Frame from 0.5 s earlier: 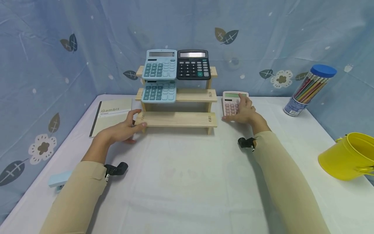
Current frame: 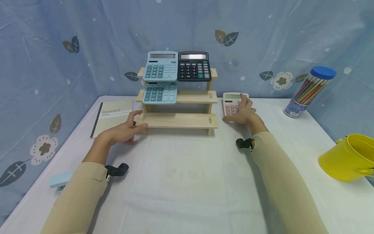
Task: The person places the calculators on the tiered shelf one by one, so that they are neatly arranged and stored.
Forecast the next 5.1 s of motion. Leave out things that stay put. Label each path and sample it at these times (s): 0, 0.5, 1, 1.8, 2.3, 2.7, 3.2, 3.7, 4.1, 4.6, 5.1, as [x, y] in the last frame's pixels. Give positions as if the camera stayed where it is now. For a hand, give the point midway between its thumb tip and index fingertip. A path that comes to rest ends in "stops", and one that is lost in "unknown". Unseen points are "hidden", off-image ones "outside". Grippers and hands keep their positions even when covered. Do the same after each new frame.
pink calculator: [236, 106] [236, 104] [240, 100] [238, 100] [226, 106] [217, 106] [210, 104] [202, 103] [197, 101] [197, 98] [196, 96]
right hand: [234, 105] [237, 102] [243, 98] [242, 99] [230, 105] [221, 108] [212, 109] [202, 111] [196, 109] [194, 103] [197, 103]

